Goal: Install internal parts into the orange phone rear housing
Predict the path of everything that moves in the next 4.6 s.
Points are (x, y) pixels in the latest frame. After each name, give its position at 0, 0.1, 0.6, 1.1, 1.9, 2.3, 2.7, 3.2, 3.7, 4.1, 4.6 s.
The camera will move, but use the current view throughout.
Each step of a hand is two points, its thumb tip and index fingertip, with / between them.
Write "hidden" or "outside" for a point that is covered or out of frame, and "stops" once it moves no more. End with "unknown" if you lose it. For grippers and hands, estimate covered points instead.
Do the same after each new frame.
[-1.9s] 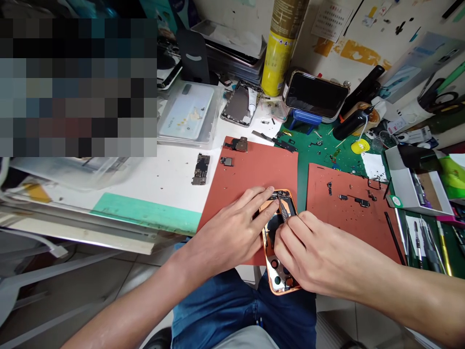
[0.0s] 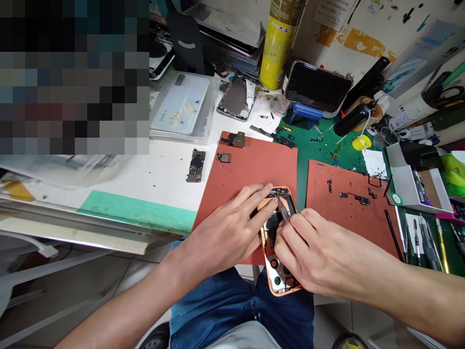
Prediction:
right hand: (287, 247)/(283, 237) (287, 246)/(282, 236) (284, 250)/(282, 236) (286, 246)/(282, 237) (288, 251)/(278, 235) (284, 248)/(274, 231) (283, 250)/(274, 233) (278, 256)/(271, 238) (279, 252)/(275, 236) stops

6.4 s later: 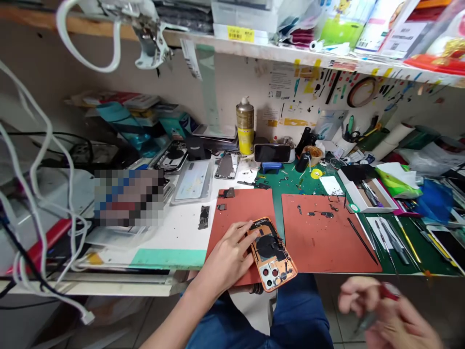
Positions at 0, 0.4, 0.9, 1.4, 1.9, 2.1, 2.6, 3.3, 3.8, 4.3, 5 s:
orange phone rear housing: (272, 254) (278, 249) (280, 259) (269, 237) (265, 237) stops
silver screwdriver with red cap: hidden (317, 288) (339, 282) (301, 209) (269, 198) (273, 199) (287, 257) (285, 262) (275, 280) (275, 269) (279, 271)
left hand: (249, 245)/(259, 232) (259, 249)/(266, 233) (251, 245)/(253, 236) (233, 268)/(242, 264) (248, 275)/(254, 262) (249, 273)/(256, 261) (246, 275)/(256, 267) (246, 275)/(256, 266) (248, 273)/(256, 257) (247, 275)/(254, 263) (245, 277)/(259, 267)

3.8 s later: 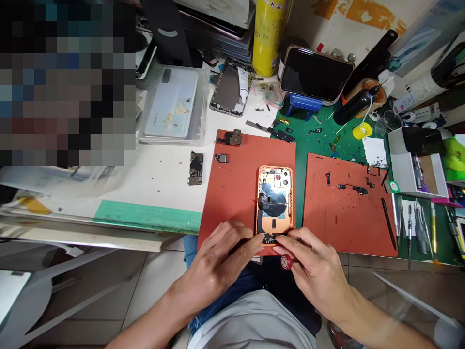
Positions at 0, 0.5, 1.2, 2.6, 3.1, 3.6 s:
silver screwdriver with red cap: (288, 261) (291, 251) (294, 253) (308, 252) (321, 245) (413, 290)
left hand: (254, 247)/(268, 236) (252, 248)/(265, 241) (251, 253)/(270, 245) (247, 252)/(266, 247) (245, 254)/(256, 253) (259, 258)/(261, 260)
right hand: (289, 247)/(272, 239) (287, 242)/(270, 248) (287, 245)/(270, 240) (290, 244)/(281, 241) (302, 244)/(310, 263) (441, 284)/(406, 282)

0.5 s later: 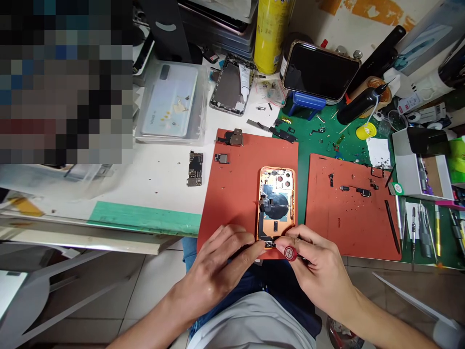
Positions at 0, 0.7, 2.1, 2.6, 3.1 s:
silver screwdriver with red cap: (293, 255) (297, 258) (311, 256) (325, 250) (420, 297)
left hand: (253, 252)/(266, 245) (252, 257)/(271, 249) (248, 257)/(267, 251) (246, 258)/(257, 257) (260, 262)/(262, 264)
right hand: (289, 246)/(271, 252) (289, 248)/(272, 244) (292, 247)/(283, 245) (305, 249)/(313, 268) (449, 291)/(412, 288)

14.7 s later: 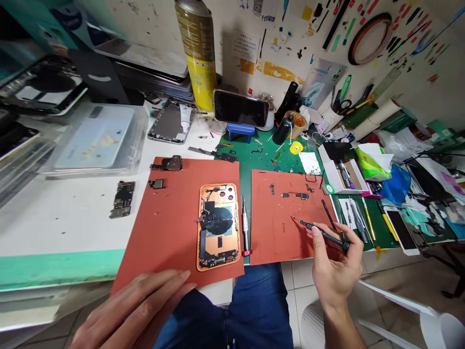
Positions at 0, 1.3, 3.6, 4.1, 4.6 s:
black screwdriver: (323, 234) (250, 248) (234, 284) (230, 282) (225, 280)
right hand: (314, 233)/(335, 226) (241, 244)/(262, 225) (230, 278)/(231, 273) unknown

